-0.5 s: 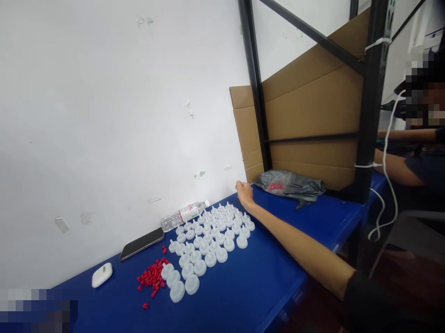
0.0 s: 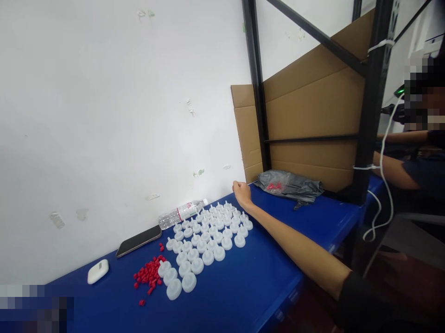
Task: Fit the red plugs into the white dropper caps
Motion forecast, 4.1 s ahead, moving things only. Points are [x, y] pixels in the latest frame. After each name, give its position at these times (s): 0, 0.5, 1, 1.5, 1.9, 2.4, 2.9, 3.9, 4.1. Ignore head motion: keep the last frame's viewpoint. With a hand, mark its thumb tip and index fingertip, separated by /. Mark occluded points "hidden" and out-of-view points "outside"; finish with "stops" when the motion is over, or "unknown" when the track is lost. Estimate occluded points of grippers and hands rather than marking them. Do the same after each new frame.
right hand: [231, 184]/[232, 186] [222, 192]/[226, 201] [222, 192]/[228, 201] [222, 190]/[228, 200] [221, 190]/[227, 200] [224, 191]/[230, 202] [219, 193]/[226, 204] [203, 206]/[213, 216] [202, 208]/[213, 218]

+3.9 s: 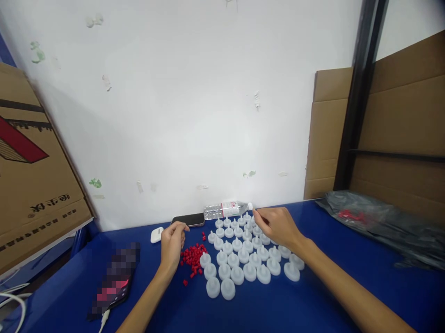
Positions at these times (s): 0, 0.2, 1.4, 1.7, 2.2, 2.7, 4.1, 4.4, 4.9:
white dropper cap: [213, 288] [213, 288] [213, 288] [213, 288] [213, 288] [213, 288] [218, 268] [214, 241] [219, 240]
left hand: [186, 224]/[186, 232] [187, 225]/[188, 234] [177, 227]/[177, 236] [179, 231]/[179, 236] [181, 240]/[182, 247] [183, 235]/[177, 253] [195, 240]/[191, 241] [212, 234]/[213, 230] [218, 238]/[220, 235]
right hand: [256, 213]/[264, 227] [254, 214]/[264, 229] [247, 227]/[258, 240] [227, 271]/[221, 265] [211, 325]/[202, 307] [213, 316]/[210, 308] [213, 287]/[209, 275] [226, 261]/[214, 261] [234, 254]/[214, 251]

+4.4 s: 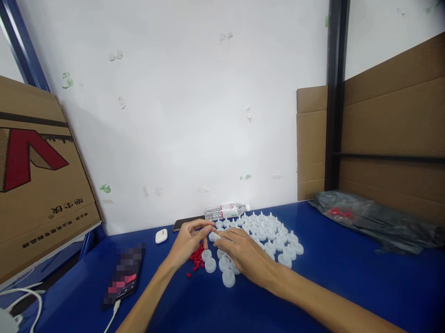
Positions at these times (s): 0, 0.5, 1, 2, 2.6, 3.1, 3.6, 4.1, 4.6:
white dropper cap: [214, 237] [220, 235] [222, 236] [219, 240] [182, 227] hidden hidden hidden hidden
left hand: [212, 225]/[214, 224] [217, 229]/[219, 228] [218, 233]/[221, 231] [219, 237]/[229, 235] [181, 219]/[187, 230] [179, 231]/[185, 231] [194, 235]/[201, 230] [198, 237]/[204, 237] [198, 236]/[199, 240]
right hand: [225, 250]/[215, 250] [232, 244]/[214, 241] [239, 243]/[216, 240] [225, 245]/[220, 245] [221, 257]/[212, 260] [221, 262]/[212, 266] [216, 274]/[208, 274] [214, 283]/[204, 275] [217, 280]/[206, 272]

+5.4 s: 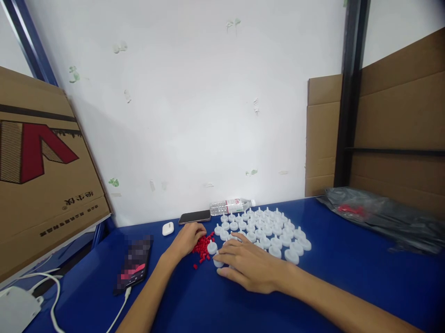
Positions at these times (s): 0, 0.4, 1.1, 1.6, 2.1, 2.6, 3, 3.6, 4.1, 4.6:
white dropper cap: hidden hidden [183, 252] [166, 261] [172, 275] [178, 231] [181, 233] [186, 237] stops
left hand: [205, 231]/[206, 236] [204, 231]/[204, 238] [201, 224]/[200, 235] [180, 239]/[174, 245] [192, 263]/[180, 263] [176, 232]/[181, 229] [184, 235]/[190, 236] [187, 238]/[192, 237] [190, 245]/[191, 242] [189, 242]/[192, 243]

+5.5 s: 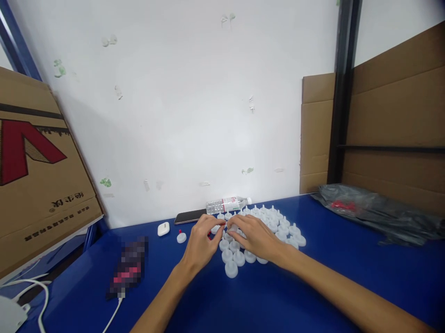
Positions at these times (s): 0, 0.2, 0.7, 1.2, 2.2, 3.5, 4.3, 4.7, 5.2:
white dropper cap: [232, 228] [232, 226] [229, 227] [231, 226] [193, 216] [195, 230] stops
white dropper cap: hidden hidden hidden hidden hidden hidden [225, 240] [220, 230] [220, 233]
small red plug: [225, 225] [228, 222] [226, 223] [229, 227] hidden [194, 224] stops
small red plug: hidden hidden hidden hidden hidden hidden [207, 222] [217, 222] [220, 226]
left hand: [222, 226]/[228, 223] [225, 228]/[232, 222] [223, 227]/[231, 223] [229, 228]/[225, 213] [199, 219]/[200, 210] [188, 239]/[192, 238] [208, 223]/[208, 222] [218, 223]/[216, 222] [220, 227]/[222, 226]
right hand: [231, 232]/[229, 230] [233, 231]/[236, 229] [232, 232]/[238, 236] [238, 226]/[236, 235] [227, 236]/[224, 240] [223, 245]/[218, 247] [221, 248]/[219, 237] [226, 241]/[220, 238] [226, 242]/[220, 240]

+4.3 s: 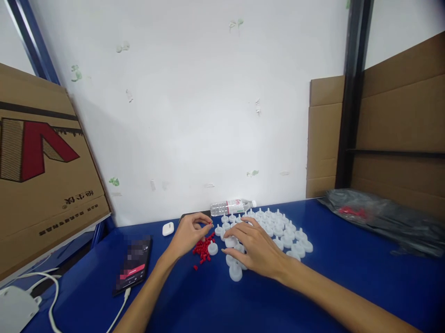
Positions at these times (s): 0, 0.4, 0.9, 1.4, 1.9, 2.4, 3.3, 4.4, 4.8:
white dropper cap: [230, 242] [225, 232] [225, 235] [209, 225] [196, 216] [193, 226] [195, 238] hidden hidden
small red plug: [212, 224] [222, 224] [225, 228] hidden hidden hidden hidden hidden hidden
left hand: [213, 225]/[212, 224] [223, 225]/[221, 224] [225, 229]/[227, 228] [226, 249]/[235, 227] [199, 210]/[202, 212] [200, 223]/[199, 227] [194, 230]/[195, 235] [196, 234]/[197, 239] [189, 237]/[192, 238]
right hand: [226, 250]/[224, 239] [231, 243]/[224, 240] [231, 244]/[225, 242] [231, 248]/[217, 251] [235, 236]/[227, 232] [233, 238]/[231, 243] [232, 241]/[236, 252] [232, 243]/[227, 242] [233, 238]/[228, 243]

